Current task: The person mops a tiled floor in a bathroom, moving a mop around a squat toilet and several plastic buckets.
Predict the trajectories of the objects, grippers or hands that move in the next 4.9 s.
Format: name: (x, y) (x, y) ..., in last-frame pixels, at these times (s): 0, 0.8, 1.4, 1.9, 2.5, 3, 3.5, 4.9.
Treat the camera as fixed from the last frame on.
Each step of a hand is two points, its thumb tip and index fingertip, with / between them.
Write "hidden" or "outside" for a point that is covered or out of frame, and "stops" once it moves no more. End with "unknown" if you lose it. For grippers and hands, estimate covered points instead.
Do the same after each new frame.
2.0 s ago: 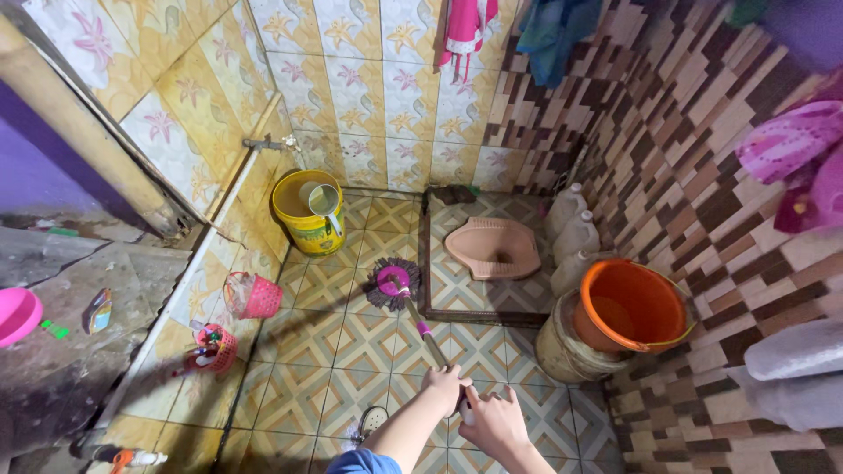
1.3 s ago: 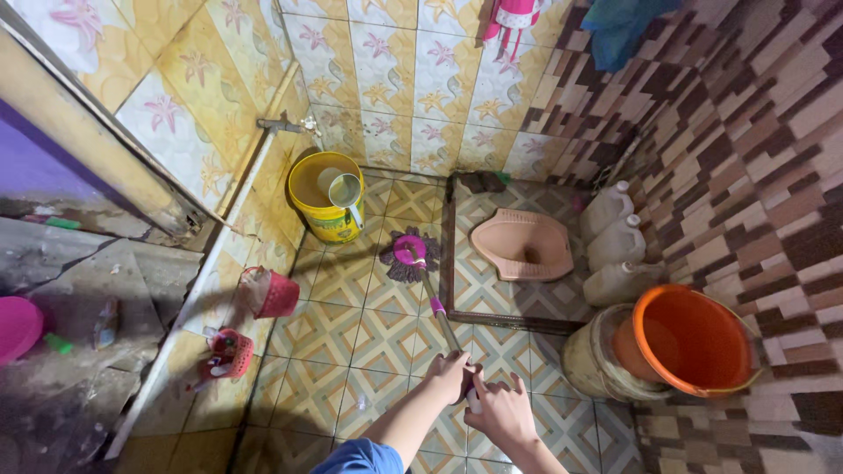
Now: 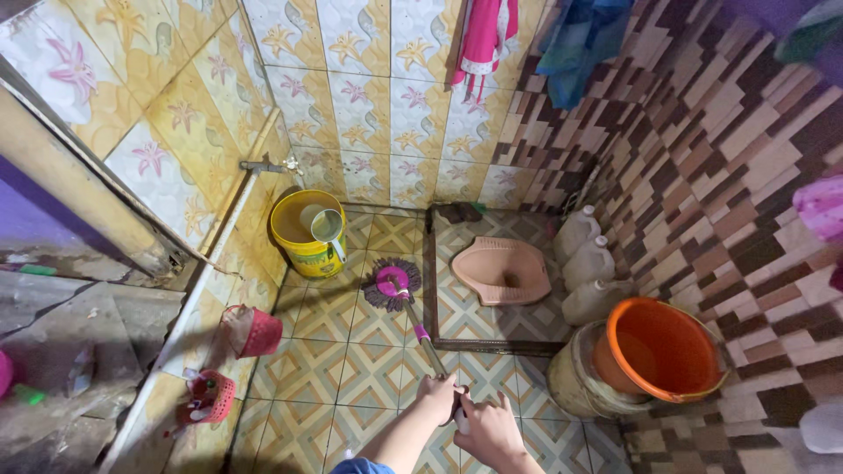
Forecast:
purple spin mop with metal handle: (420, 332) (449, 422) (437, 399) (407, 337) (390, 316) (408, 351) (422, 416) (371, 302)
left hand: (453, 390)/(452, 388) outside/(511, 468) (487, 470)/(492, 450) (448, 403)/(455, 388) (420, 374)/(427, 369) (456, 398)/(452, 390) (475, 460)/(471, 464) (406, 373)/(412, 359)
right hand: (460, 437)/(465, 396) outside outside/(494, 469) (446, 428)/(450, 394) (410, 403)/(418, 365) (450, 451)/(450, 405) outside (401, 388)/(406, 364)

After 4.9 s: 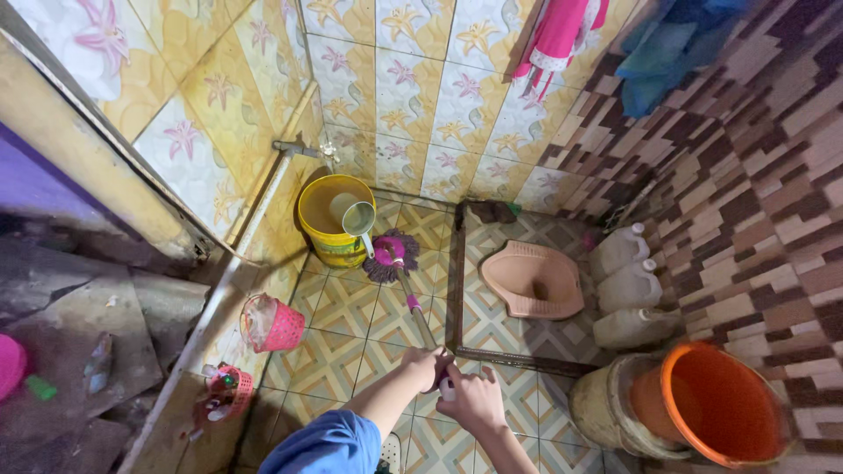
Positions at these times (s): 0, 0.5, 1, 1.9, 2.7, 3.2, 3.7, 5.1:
purple spin mop with metal handle: (412, 302) (416, 305) (469, 361) (501, 378) (450, 255) (467, 272) (476, 331) (459, 234)
left hand: (439, 379)/(446, 365) (453, 379)/(453, 373) (537, 421)/(522, 390) (565, 465)/(552, 433) (463, 344)/(478, 313) (480, 366)/(491, 328) (514, 410)/(519, 391) (481, 306)/(491, 302)
right hand: (442, 404)/(449, 378) (454, 414)/(460, 386) outside/(550, 450) outside (473, 332)/(489, 310) (505, 359)/(511, 333) (510, 437)/(530, 425) (475, 302)/(501, 306)

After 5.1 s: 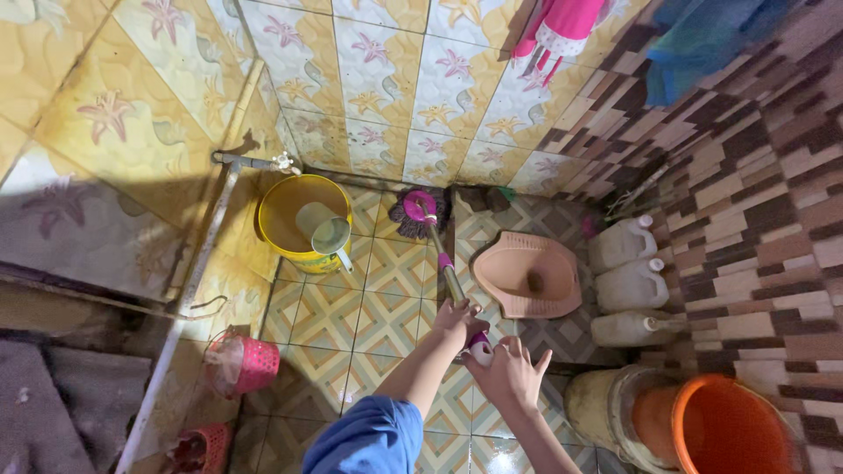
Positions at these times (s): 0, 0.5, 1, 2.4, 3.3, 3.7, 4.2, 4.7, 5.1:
purple spin mop with metal handle: (444, 261) (442, 288) (495, 389) (433, 260) (431, 307) (463, 389) (484, 423) (449, 327) (403, 262)
left hand: (471, 338)/(481, 332) (469, 363)/(478, 353) (544, 473)/(546, 452) (475, 332)/(470, 329) (458, 375)/(460, 370) (501, 459)/(502, 444) outside (503, 401)/(505, 388) (434, 331)/(441, 328)
right hand: (466, 360)/(495, 358) (470, 397)/(493, 386) outside (465, 367)/(488, 353) (453, 420)/(475, 407) outside outside (513, 452)/(534, 422) (425, 364)/(445, 355)

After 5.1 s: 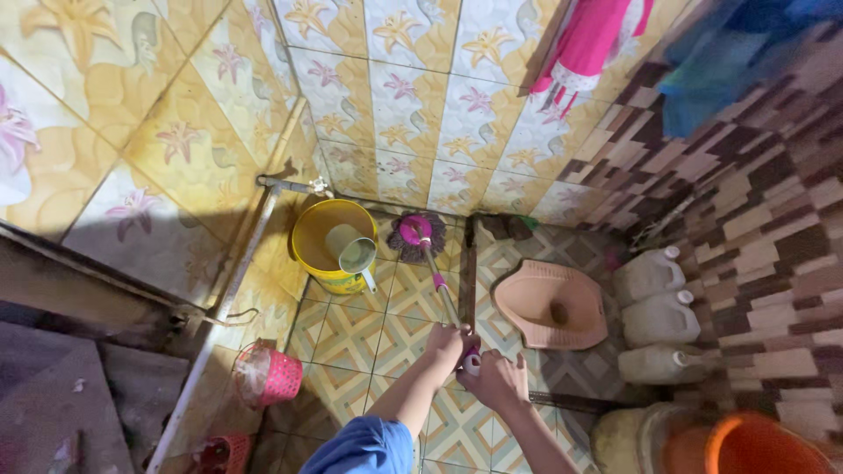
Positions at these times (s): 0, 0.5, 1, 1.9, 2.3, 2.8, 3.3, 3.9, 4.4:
purple spin mop with metal handle: (439, 280) (432, 294) (475, 364) (454, 284) (410, 239) (411, 243) (420, 281) (467, 386) (464, 449)
left hand: (466, 349)/(473, 347) (472, 361)/(477, 355) (532, 425)/(533, 414) (525, 357)/(527, 329) (471, 292)/(472, 285) (467, 308)/(469, 297) (477, 348)/(479, 338) (540, 428)/(535, 426) (545, 471)/(538, 471)
right hand: (459, 378)/(479, 371) (461, 395)/(481, 377) outside/(563, 465) (539, 362)/(537, 342) (476, 310)/(478, 292) (473, 321)/(472, 298) (481, 367)/(483, 343) outside outside

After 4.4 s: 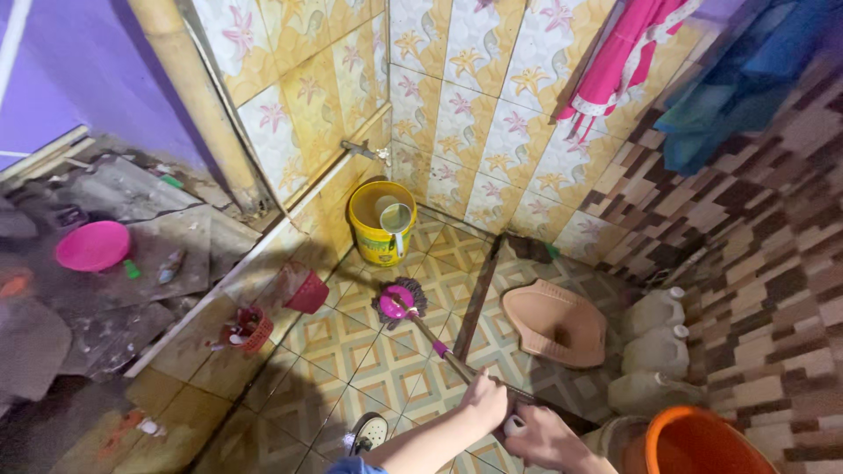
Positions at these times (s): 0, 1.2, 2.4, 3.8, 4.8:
purple spin mop with metal handle: (440, 348) (359, 399) outside (326, 465) outside
left hand: (502, 396)/(497, 400) (399, 469)/(400, 470) outside outside outside
right hand: (513, 441)/(516, 433) outside outside outside outside

